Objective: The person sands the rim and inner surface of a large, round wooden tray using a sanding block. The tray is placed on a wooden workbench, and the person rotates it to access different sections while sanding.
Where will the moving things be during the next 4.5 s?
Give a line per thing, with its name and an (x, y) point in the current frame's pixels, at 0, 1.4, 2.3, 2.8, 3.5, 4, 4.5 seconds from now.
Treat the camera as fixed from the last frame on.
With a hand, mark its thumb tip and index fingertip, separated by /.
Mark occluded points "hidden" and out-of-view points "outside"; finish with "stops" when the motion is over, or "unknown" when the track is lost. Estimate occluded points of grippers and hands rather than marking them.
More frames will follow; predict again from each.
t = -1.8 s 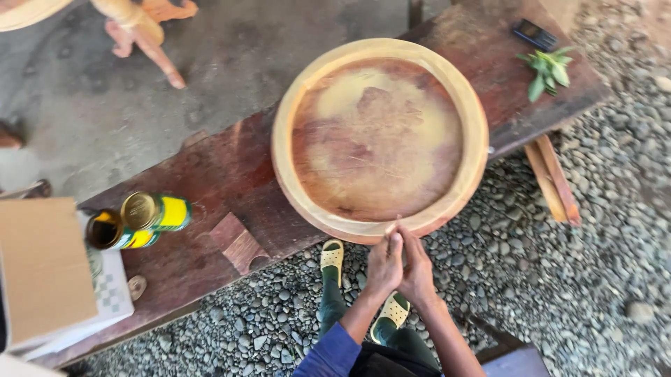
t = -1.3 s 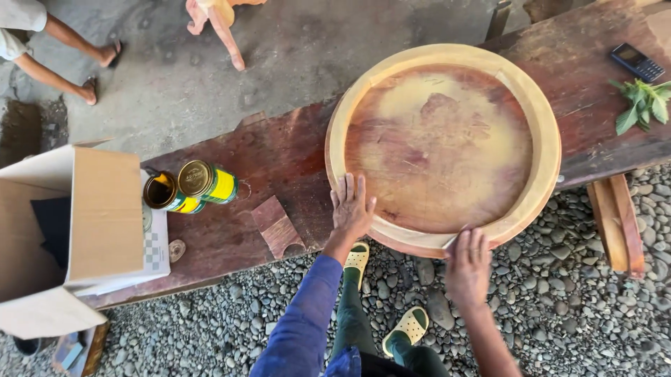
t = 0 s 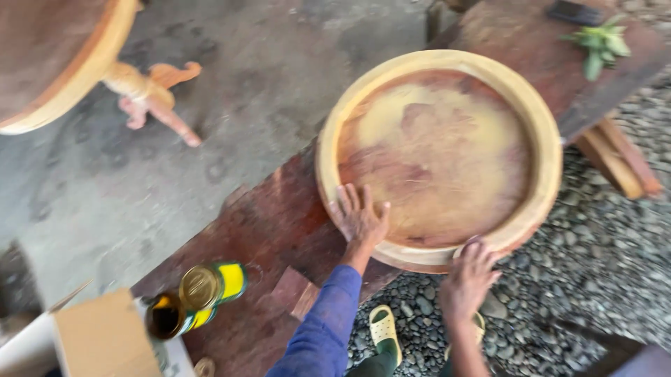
small folded piece of sandpaper: (465, 249) (521, 180) (521, 186) (540, 168) (523, 191) (534, 161) (539, 161)
left hand: (387, 206)/(364, 186) (370, 206)/(354, 188) (376, 204)/(359, 192) (376, 206)/(359, 193) (376, 214)/(358, 200) (371, 211)/(354, 197) (366, 219)/(348, 204)
right hand: (455, 259)/(474, 243) (511, 191)/(524, 175) (513, 197)/(523, 180) (533, 176)/(542, 157) (507, 200)/(524, 182) (526, 167)/(541, 153) (536, 172)/(542, 153)

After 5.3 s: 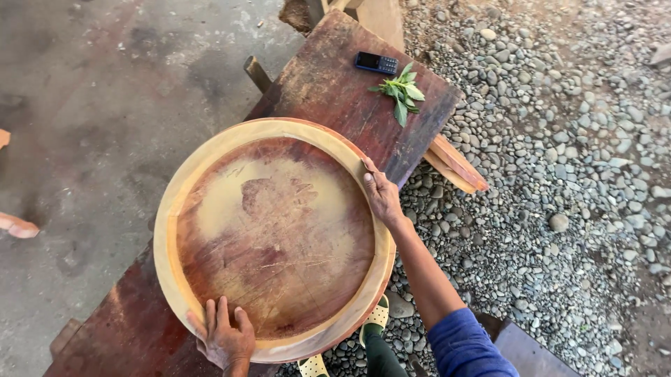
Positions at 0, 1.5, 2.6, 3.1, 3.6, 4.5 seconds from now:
small folded piece of sandpaper: (368, 168) (349, 293) (386, 210) (388, 208) (389, 220) (385, 214)
right hand: (367, 175)/(365, 160) (340, 310)/(339, 287) (374, 222)/(391, 198) (364, 224)/(391, 193) (367, 234)/(386, 206) (365, 235)/(386, 201)

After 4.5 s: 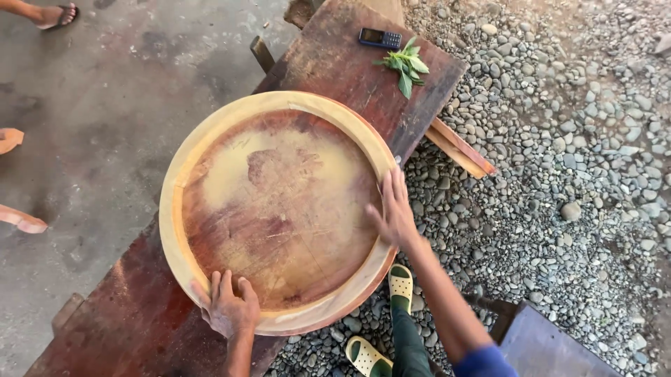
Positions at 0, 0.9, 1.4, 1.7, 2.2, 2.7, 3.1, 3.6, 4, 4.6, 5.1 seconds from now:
small folded piece of sandpaper: (387, 184) (397, 187) (398, 204) (383, 146) (387, 206) (379, 253) (387, 158) (377, 145) (387, 162) (391, 178) (396, 177)
left hand: (242, 281)/(229, 274) (249, 282)/(235, 274) (249, 285)/(234, 277) (245, 286)/(231, 276) (242, 288)/(230, 278) (244, 289)/(229, 278) (245, 290)/(230, 279) (246, 294)/(229, 283) (244, 294)/(231, 283) (240, 287)/(227, 275) (245, 281)/(232, 269)
right hand: (367, 205)/(388, 172) (373, 206)/(397, 173) (374, 228)/(400, 193) (361, 165)/(383, 132) (360, 231)/(383, 197) (354, 273)/(378, 241) (371, 173)/(390, 144) (357, 176)/(373, 133) (371, 186)/(390, 149) (368, 195)/(395, 163) (374, 192)/(404, 163)

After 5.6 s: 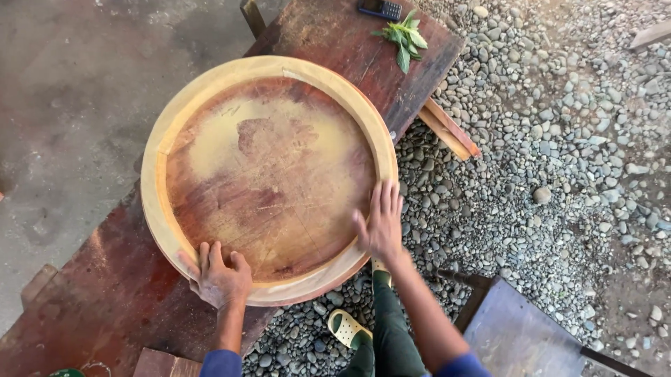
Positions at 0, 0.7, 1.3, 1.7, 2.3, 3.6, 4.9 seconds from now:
small folded piece of sandpaper: (384, 195) (373, 165) (366, 199) (316, 267) (317, 269) (259, 275) (226, 268)
left hand: (234, 257)/(220, 244) (235, 257)/(221, 246) (237, 254)/(222, 243) (235, 254)/(224, 245) (236, 249)/(222, 239) (273, 282)/(273, 272) (236, 278)/(257, 266)
right hand: (354, 210)/(381, 180) (349, 189)/(367, 158) (348, 220)/(354, 194) (320, 285)/(299, 266) (312, 295)/(300, 267) (358, 224)/(357, 223) (373, 222)/(370, 216)

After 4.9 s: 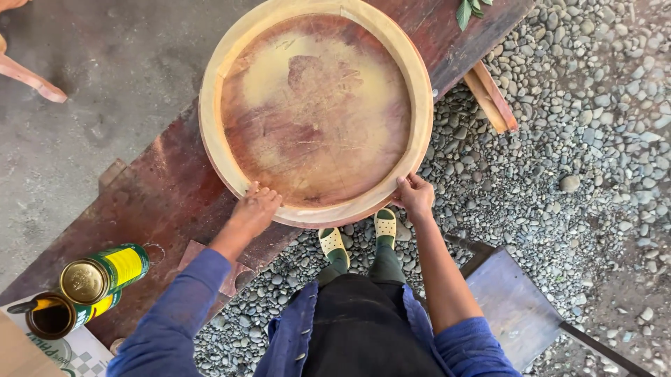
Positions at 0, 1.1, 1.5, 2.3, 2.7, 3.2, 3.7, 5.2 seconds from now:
small folded piece of sandpaper: (257, 192) (314, 208) (369, 189) (320, 208) (365, 182) (393, 178) (374, 192) (361, 200)
left hand: (265, 203)/(284, 196) (313, 218)/(333, 211) (367, 191)/(380, 183) (323, 224)/(340, 210) (378, 200)/(387, 187) (397, 191)/(407, 174) (380, 202)/(388, 188) (365, 213)/(375, 197)
right hand: (400, 176)/(398, 171) (399, 177)/(397, 170) (401, 177)/(399, 171) (399, 177)/(398, 169) (404, 180)/(395, 178) (390, 193)/(388, 189) (388, 197)/(384, 192) (386, 197)/(384, 189)

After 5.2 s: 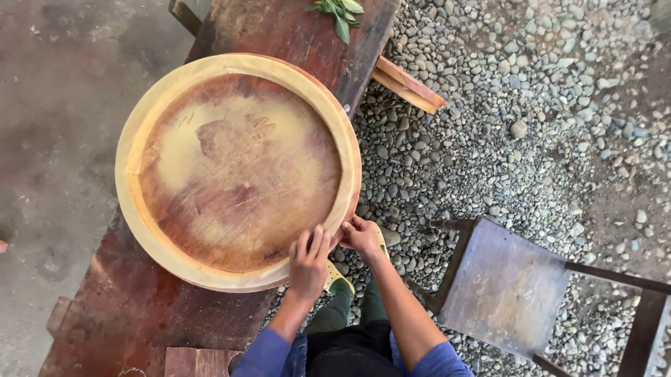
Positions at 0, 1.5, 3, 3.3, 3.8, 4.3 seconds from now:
small folded piece of sandpaper: (313, 240) (345, 202) (326, 228) (349, 187) (350, 155) (346, 141)
left hand: (323, 250)/(326, 232) (344, 214)/(348, 202) (339, 236)/(335, 221) (361, 194)/(358, 183) (353, 166)/(352, 152) (352, 152)/(349, 137)
right hand: (345, 223)/(340, 215) (344, 221)/(340, 219) (344, 227)/(339, 223) (342, 228)/(337, 225) stops

